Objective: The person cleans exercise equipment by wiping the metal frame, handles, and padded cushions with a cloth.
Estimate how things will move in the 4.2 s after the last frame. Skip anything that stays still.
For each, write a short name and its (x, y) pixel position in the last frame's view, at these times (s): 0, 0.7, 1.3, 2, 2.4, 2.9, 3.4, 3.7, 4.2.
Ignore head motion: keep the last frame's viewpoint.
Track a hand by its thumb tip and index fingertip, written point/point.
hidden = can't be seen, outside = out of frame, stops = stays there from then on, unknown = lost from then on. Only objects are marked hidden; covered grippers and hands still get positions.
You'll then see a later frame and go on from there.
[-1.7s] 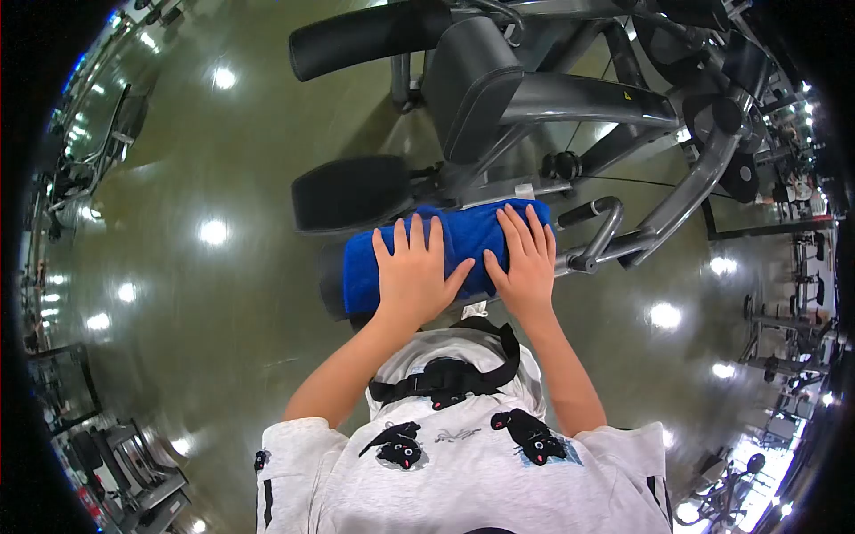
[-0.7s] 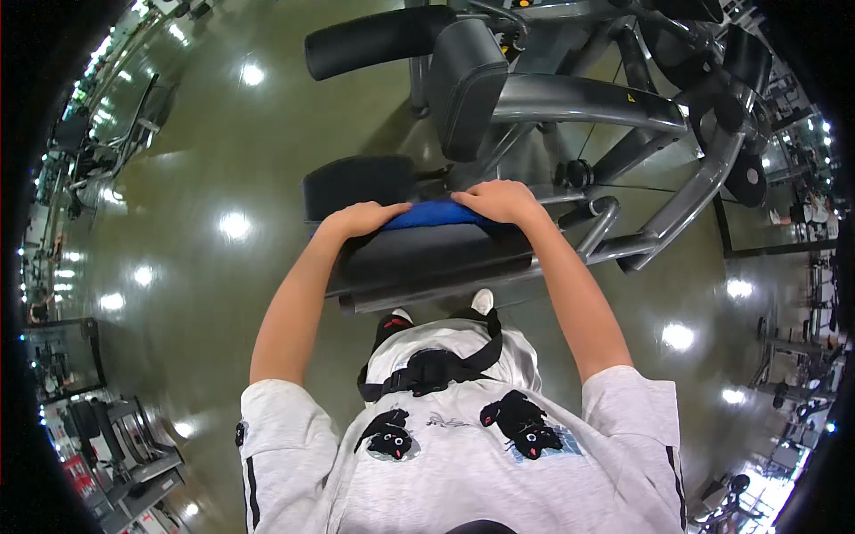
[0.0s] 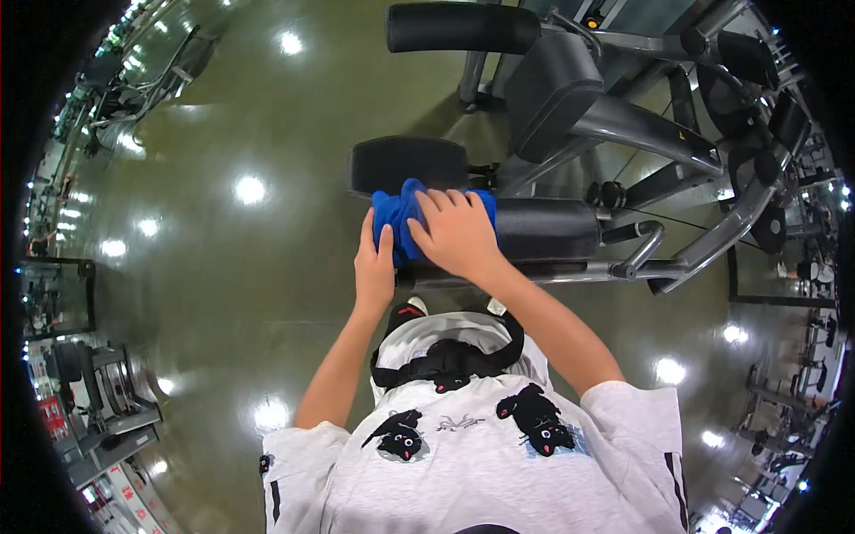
blue cleaning cloth: (412, 216) (472, 246) (515, 236) (469, 235) (478, 227) (483, 278) (422, 289) (461, 292) (549, 283)
left hand: (385, 225)/(374, 210) (452, 275)/(459, 218) (490, 273)/(510, 220) (435, 226)/(429, 212) (450, 242)/(454, 214) (430, 304)/(447, 290) (400, 315)/(407, 278) (435, 318)/(455, 288) (513, 308)/(541, 276)
right hand: (413, 227)/(425, 202) (505, 298)/(502, 253) (551, 274)/(559, 217) (506, 239)/(504, 208) (561, 202)/(558, 201) (531, 307)/(529, 282) (438, 322)/(439, 290) (492, 315)/(478, 293) (575, 305)/(572, 279)

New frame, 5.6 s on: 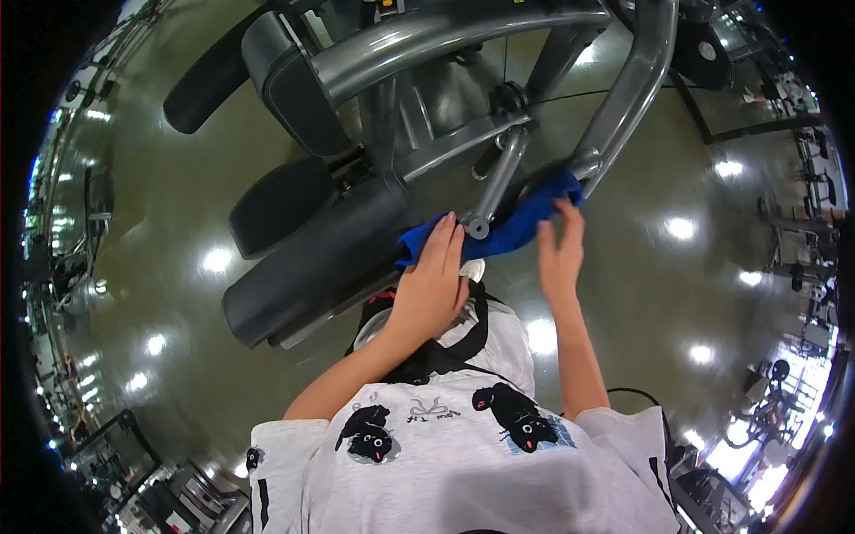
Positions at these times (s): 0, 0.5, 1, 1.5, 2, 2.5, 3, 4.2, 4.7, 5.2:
blue cleaning cloth: (497, 235) (450, 232) (458, 224) (560, 187) (573, 122) (505, 107) (415, 158) (396, 157) (446, 199) (424, 153)
left hand: (463, 281)/(457, 227) (457, 277)/(449, 228) (467, 266)/(456, 217) (492, 208)/(478, 174) (445, 158)/(417, 157) (450, 162)/(425, 157) (451, 172)/(406, 165) (449, 166)/(414, 166) stops
right hand: (542, 222)/(559, 196) (490, 243)/(482, 195) (494, 243)/(481, 200) (585, 184)/(585, 171) (580, 122)/(570, 103) (515, 111)/(502, 95) (431, 180)/(408, 161) (410, 125)/(398, 143) (430, 175)/(432, 194) (441, 161)/(410, 151)

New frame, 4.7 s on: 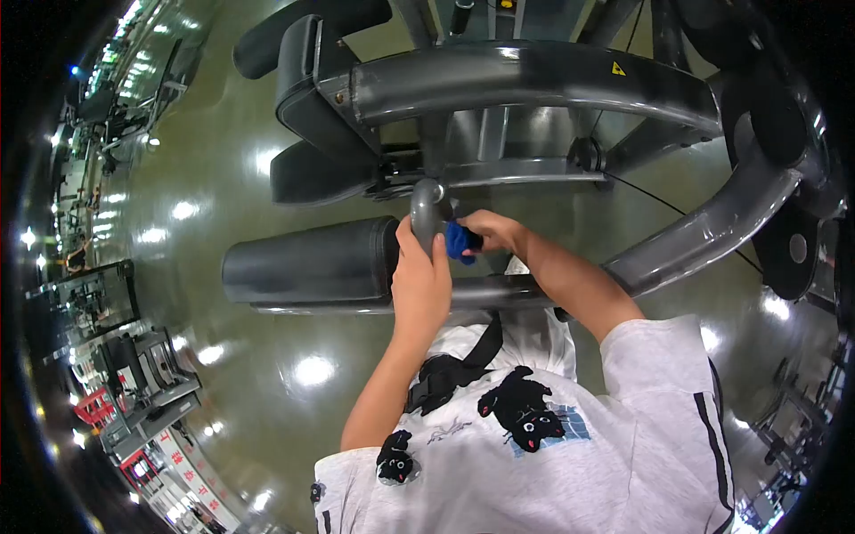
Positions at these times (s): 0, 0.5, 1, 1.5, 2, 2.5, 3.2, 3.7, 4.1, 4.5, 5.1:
blue cleaning cloth: (457, 240) (441, 198) (433, 194) (454, 211) (432, 189) (440, 189) (460, 222) (467, 227) (472, 240) (488, 257) (561, 254)
left hand: (437, 240)/(413, 222) (433, 237)/(407, 221) (432, 237)/(410, 220) (433, 237)/(410, 221) (435, 236)/(412, 219) (437, 237)/(415, 221) (440, 235)/(416, 219) (439, 234)/(415, 218) (440, 237)/(414, 215) (460, 262)/(443, 230) (489, 280)/(491, 268)
right hand: (452, 211)/(447, 229) (452, 215)/(431, 189) (433, 216)/(431, 193) (461, 224)/(465, 212) (436, 206)/(423, 170) (443, 210)/(442, 179) (461, 228)/(455, 214) (462, 218)/(459, 217) (494, 271)/(478, 228) (453, 318)/(450, 278) (528, 273)/(541, 262)

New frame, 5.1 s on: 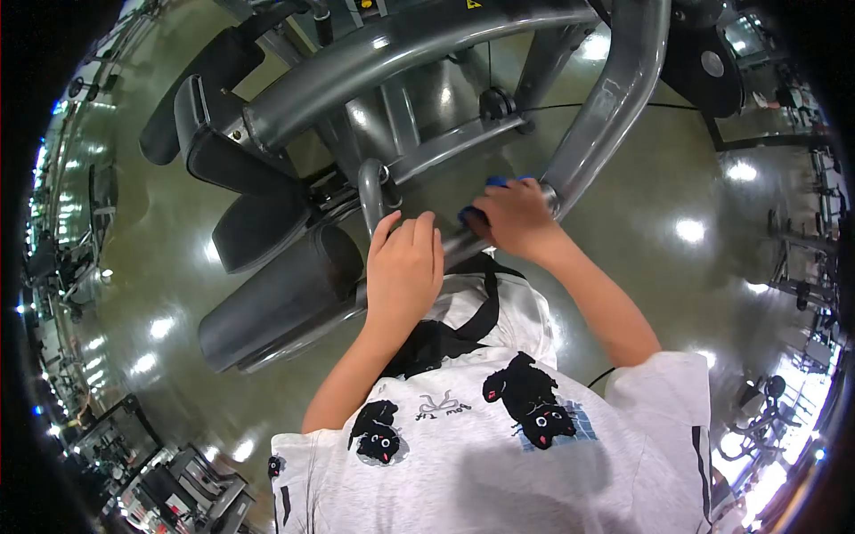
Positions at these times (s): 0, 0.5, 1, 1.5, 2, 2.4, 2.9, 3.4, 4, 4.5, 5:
blue cleaning cloth: (497, 186) (469, 208) (552, 193) (630, 78) (551, 244) (523, 249) (597, 190) (657, 63) (630, 121) (658, 37) (628, 127)
left hand: (436, 232)/(433, 221) (453, 240)/(436, 222) (525, 245)/(512, 191) (514, 234)/(510, 197) (506, 243)/(512, 202) (505, 237)/(512, 198) (509, 238)/(512, 202) (508, 237)/(507, 199) (515, 240)/(510, 200) stops
right hand: (474, 216)/(482, 202) (474, 267)/(459, 241) (551, 237)/(548, 205) (618, 125)/(628, 96) (567, 224)/(552, 218) (544, 232)/(528, 220) (596, 213)/(602, 182) (631, 91)/(642, 47) (602, 141)/(627, 101) (640, 58)/(640, 13) (608, 150)/(620, 113)

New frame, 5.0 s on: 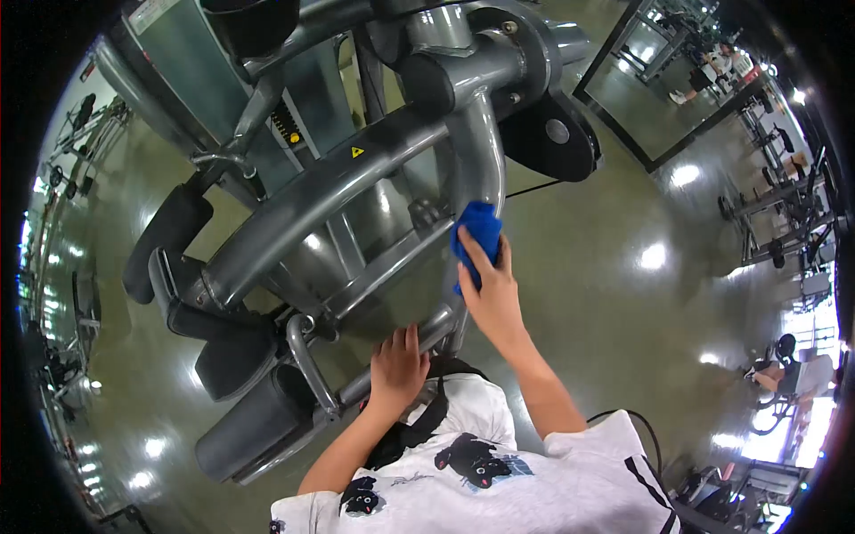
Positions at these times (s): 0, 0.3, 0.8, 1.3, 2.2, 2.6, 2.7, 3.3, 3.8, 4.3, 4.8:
blue cleaning cloth: (478, 238) (543, 230) (582, 113) (619, 198) (592, 96) (580, 108) (596, 137) (548, 48) (601, 173) (575, 176) (560, 140)
left hand: (424, 356)/(410, 325) (449, 331)/(425, 300) (485, 288)/(442, 259) (483, 290)/(441, 260) (557, 187)/(537, 155) (594, 189)/(553, 136) (599, 189)/(552, 137) (587, 212)/(548, 167) (579, 223)/(554, 179) (586, 222)/(543, 182) (587, 168)/(559, 123)
right hand: (466, 265)/(465, 230) (542, 246)/(545, 209) (570, 118)/(566, 99) (627, 184)/(622, 167) (599, 97)/(592, 70) (594, 128)/(580, 105) (607, 147)/(592, 132) (546, 71)/(543, 21) (610, 184)/(598, 171) (605, 186)/(593, 161) (629, 188)/(616, 166)

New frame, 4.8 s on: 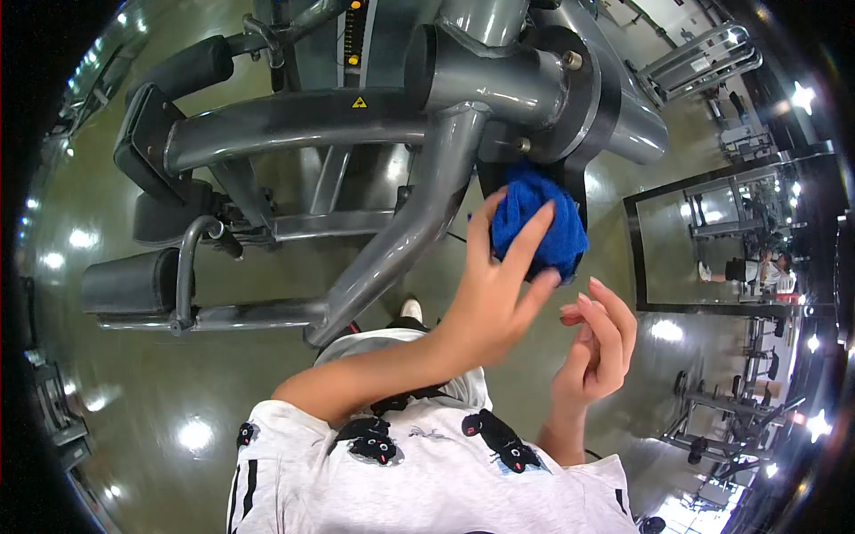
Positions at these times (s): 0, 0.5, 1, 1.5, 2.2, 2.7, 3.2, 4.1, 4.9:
blue cleaning cloth: (537, 224) (508, 211) (475, 186) (474, 170) (522, 177) (476, 225) (478, 179) (506, 259) (508, 267)
left hand: (546, 276)/(547, 205) (512, 243)/(512, 207) (458, 183)/(444, 177) (477, 175)/(455, 167) (541, 221)/(536, 199) (489, 244)/(485, 227) (495, 217)/(495, 196) (515, 298)/(521, 276) (521, 306)/(519, 286)
right hand: (578, 329)/(579, 299) (579, 338)/(576, 312) (568, 338)/(566, 312) (571, 343)/(569, 318) (573, 332)/(570, 302) (594, 342)/(586, 315) (569, 325)/(558, 294) (593, 312)/(578, 288) (579, 318)/(570, 291)

